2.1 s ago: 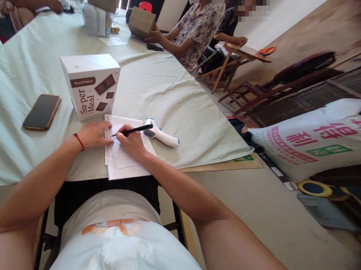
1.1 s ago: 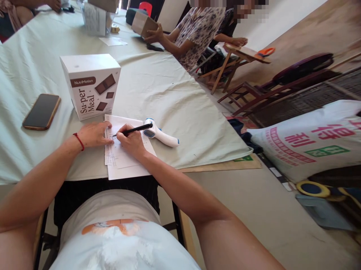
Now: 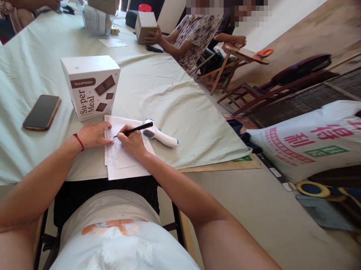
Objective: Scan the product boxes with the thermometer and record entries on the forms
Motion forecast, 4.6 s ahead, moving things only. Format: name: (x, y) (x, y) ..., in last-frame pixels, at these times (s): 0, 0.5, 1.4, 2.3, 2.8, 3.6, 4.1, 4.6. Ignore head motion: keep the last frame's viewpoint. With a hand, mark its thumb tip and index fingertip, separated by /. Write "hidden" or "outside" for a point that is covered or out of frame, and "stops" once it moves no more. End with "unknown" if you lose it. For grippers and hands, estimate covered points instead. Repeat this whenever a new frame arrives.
black pen: (134, 130) (131, 142) (147, 147) (148, 150) stops
white Super Meal box: (91, 88) (91, 88) (86, 87) (124, 116) (124, 116) (123, 114) (122, 112) (121, 110)
white and blue infrared thermometer: (159, 135) (159, 135) (159, 135) (159, 135) (157, 130) (140, 149) (139, 148) (142, 149)
left hand: (113, 143)/(109, 129) (113, 142)/(109, 129) (92, 112)/(76, 92) (116, 138)/(113, 115) (116, 139)/(116, 114) (116, 134)/(112, 117) stops
right hand: (119, 135)/(121, 136) (133, 134)/(121, 130) (136, 152)/(129, 145) (143, 149)/(139, 142) (157, 138)/(157, 129) (134, 150)/(132, 154) (132, 147)/(131, 150) (138, 147)/(134, 149)

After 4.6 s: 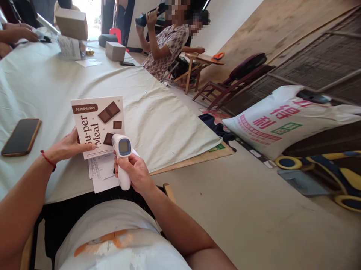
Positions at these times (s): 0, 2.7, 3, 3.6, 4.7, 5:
black pen: (119, 162) (119, 162) (115, 165) (96, 129) (98, 146) (93, 149)
white Super Meal box: (99, 127) (63, 111) stops
white and blue infrared thermometer: (122, 159) (142, 144) stops
left hand: (97, 146)/(95, 131) (80, 135)/(72, 141) (115, 165)/(118, 161) (117, 172)/(121, 166) (98, 152)/(93, 143) (98, 161)/(94, 148)
right hand: (115, 159)/(116, 161) (123, 154)/(123, 156) (126, 153)/(124, 154) (96, 131)/(98, 129) (103, 145)/(105, 144) (105, 147)/(106, 148)

